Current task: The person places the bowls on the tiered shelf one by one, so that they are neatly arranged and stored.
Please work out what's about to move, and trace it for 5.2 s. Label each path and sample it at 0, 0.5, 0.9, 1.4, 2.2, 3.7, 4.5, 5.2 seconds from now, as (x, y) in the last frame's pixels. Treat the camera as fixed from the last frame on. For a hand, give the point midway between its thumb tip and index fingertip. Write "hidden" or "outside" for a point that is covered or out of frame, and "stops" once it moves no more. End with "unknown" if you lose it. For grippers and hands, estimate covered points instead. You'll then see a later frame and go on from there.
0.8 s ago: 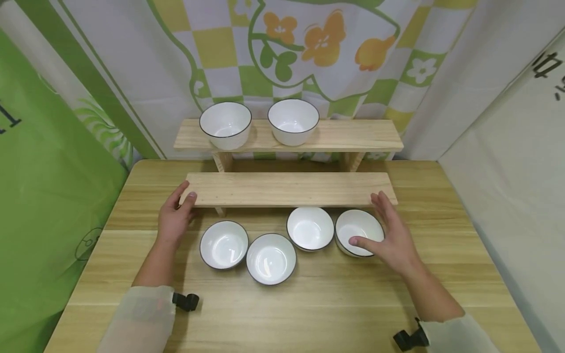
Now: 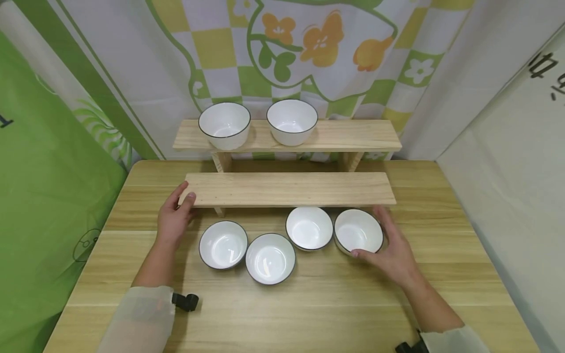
white bowl with black rim: (358, 233) (358, 233) (359, 233) (361, 234) (365, 230) (371, 193) (371, 160) (366, 139)
right hand: (367, 227) (365, 232) (365, 233) (367, 234) (373, 230) (379, 194) (380, 159) (371, 139)

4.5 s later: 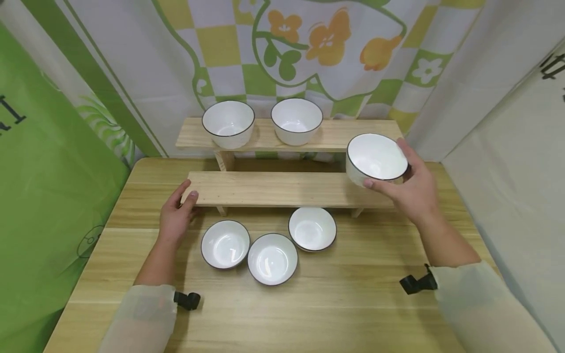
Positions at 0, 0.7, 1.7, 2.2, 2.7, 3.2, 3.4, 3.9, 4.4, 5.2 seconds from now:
white bowl with black rim: (376, 161) (371, 140) (362, 123) stops
right hand: (385, 160) (376, 140) (364, 121) (367, 124) (384, 138) (386, 160) (385, 168) (386, 181) (386, 183) unknown

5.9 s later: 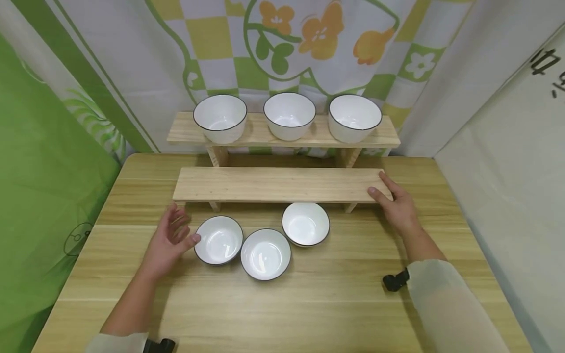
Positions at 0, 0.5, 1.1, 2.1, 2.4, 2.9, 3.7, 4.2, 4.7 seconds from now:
white bowl with black rim: (218, 240) (218, 240) (218, 240) (215, 236) (212, 230) (208, 214) (213, 195) (218, 187) (221, 181)
left hand: (194, 219) (213, 238) (220, 241) (219, 237) (216, 229) (212, 214) (216, 194) (221, 186) (223, 180)

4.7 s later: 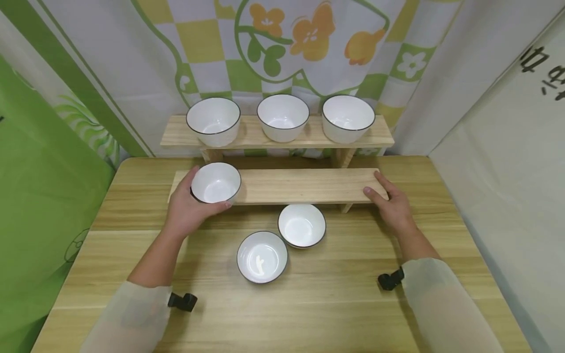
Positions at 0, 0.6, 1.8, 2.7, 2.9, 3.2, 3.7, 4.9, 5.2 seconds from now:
left hand: (218, 183) (219, 179) (210, 191) (227, 227) (237, 236) (248, 247) (260, 257) (261, 255) (259, 250)

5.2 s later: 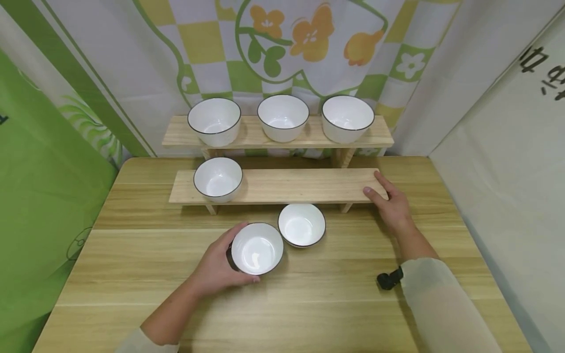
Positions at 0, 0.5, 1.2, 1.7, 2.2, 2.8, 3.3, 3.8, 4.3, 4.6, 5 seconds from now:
white bowl with black rim: (257, 249) (257, 236) (264, 215) (268, 203) (274, 193) (281, 182) (282, 177) stops
left hand: (259, 249) (258, 236) (264, 215) (269, 203) (277, 193) (281, 182) (283, 176) (281, 177) (278, 186) (275, 195) (275, 212)

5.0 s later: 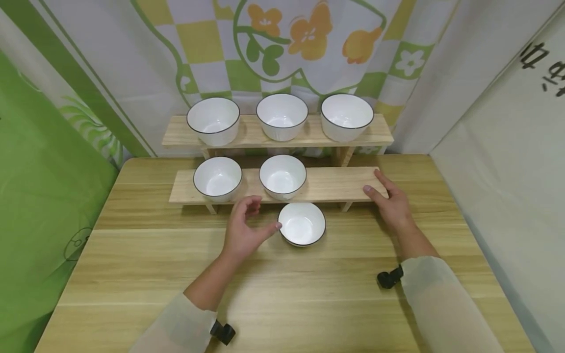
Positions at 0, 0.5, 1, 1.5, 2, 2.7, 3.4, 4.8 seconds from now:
white bowl with black rim: (302, 225) (302, 225) (302, 225) (302, 224) (302, 226) (316, 228) (335, 212) (343, 177)
left hand: (275, 211) (289, 223) (295, 228) (299, 226) (301, 227) (312, 228) (331, 212) (339, 178)

